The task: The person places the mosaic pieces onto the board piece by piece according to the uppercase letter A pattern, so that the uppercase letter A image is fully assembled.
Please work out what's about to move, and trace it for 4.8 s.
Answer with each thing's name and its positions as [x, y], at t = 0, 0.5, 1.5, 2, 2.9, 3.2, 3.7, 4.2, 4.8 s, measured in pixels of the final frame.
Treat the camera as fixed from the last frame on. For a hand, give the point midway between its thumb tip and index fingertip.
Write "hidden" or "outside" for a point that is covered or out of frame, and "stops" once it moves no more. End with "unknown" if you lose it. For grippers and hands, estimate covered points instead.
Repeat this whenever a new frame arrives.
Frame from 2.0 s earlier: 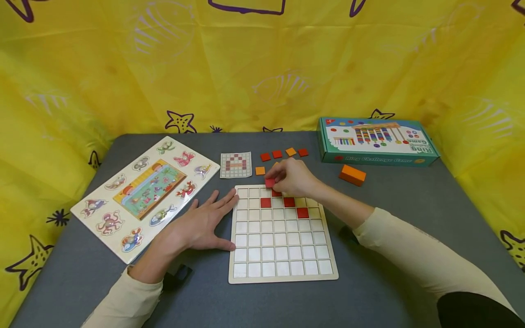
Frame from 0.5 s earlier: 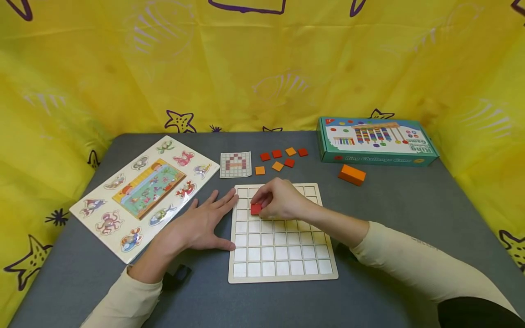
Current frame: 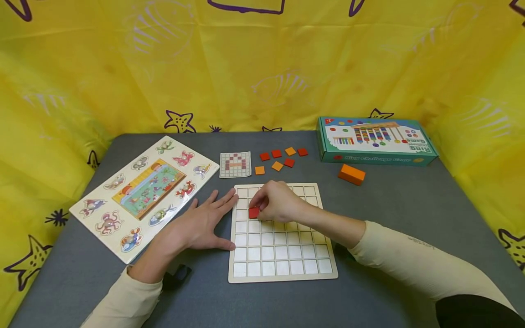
right hand: [252, 215] [251, 217] [256, 203] [265, 191] [283, 165] stops

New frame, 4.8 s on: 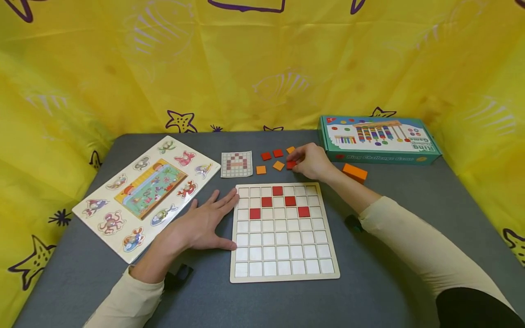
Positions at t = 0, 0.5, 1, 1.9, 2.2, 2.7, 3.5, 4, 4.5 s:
red square mosaic tile: [291, 165] [291, 167] [293, 176] [299, 195] [303, 202] [305, 213] [306, 222] stops
right hand: [288, 165] [288, 168] [291, 177] [296, 197] [300, 205] [304, 216] [306, 225] stops

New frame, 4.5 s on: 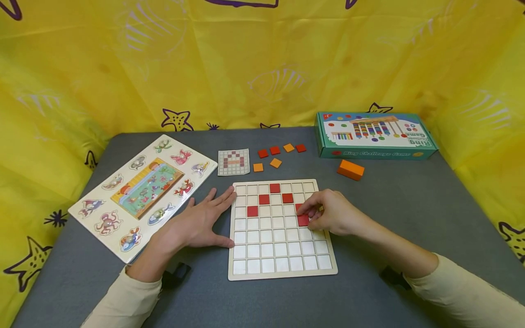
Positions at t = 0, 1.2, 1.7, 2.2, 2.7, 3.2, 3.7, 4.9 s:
red square mosaic tile: [300, 149] [300, 149] [300, 149] [300, 149] [299, 146] [297, 148] [296, 153] [292, 166]
right hand: [303, 222] [299, 182] [297, 155] [294, 146] [297, 147] [295, 148] [296, 152] [289, 168]

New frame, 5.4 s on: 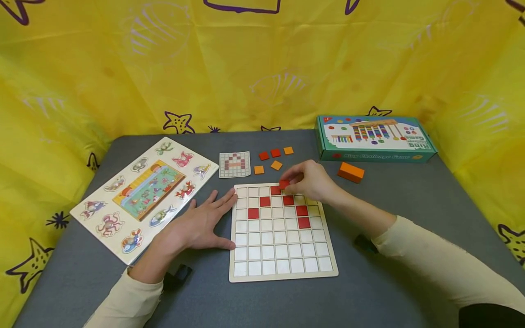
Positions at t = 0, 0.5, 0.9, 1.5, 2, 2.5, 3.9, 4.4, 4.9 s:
red square mosaic tile: [284, 185] [271, 202] [262, 213] [254, 224] stops
right hand: [280, 187] [268, 205] [259, 216] [254, 225] [253, 227] [256, 212] [275, 163] [274, 154] [273, 152]

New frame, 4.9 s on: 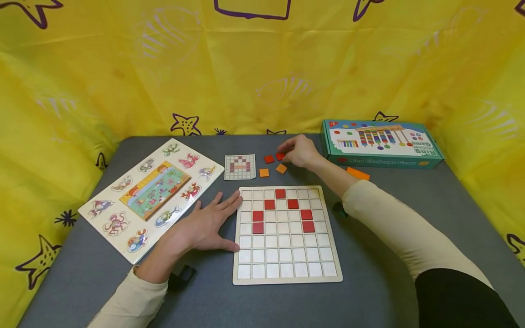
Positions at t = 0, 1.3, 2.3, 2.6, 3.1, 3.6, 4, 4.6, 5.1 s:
red square mosaic tile: [280, 157] [280, 156] [280, 160] [281, 165] [287, 173] [292, 188] [295, 198] [302, 213] [308, 227]
right hand: [278, 155] [277, 156] [277, 161] [278, 165] [284, 174] [288, 189] [293, 200] [299, 216] [306, 231]

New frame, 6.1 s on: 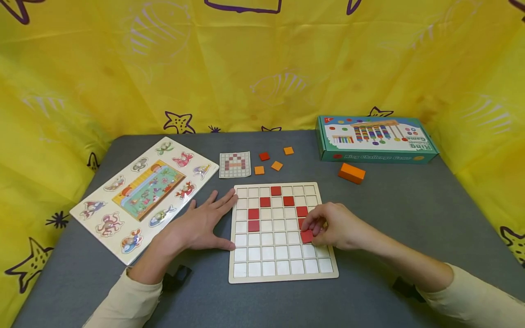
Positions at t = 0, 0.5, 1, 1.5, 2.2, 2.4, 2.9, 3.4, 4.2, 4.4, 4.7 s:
right hand: [307, 239] [308, 239] [309, 240] [308, 239] [295, 212] [291, 200] [277, 175] [265, 160] [263, 155] stops

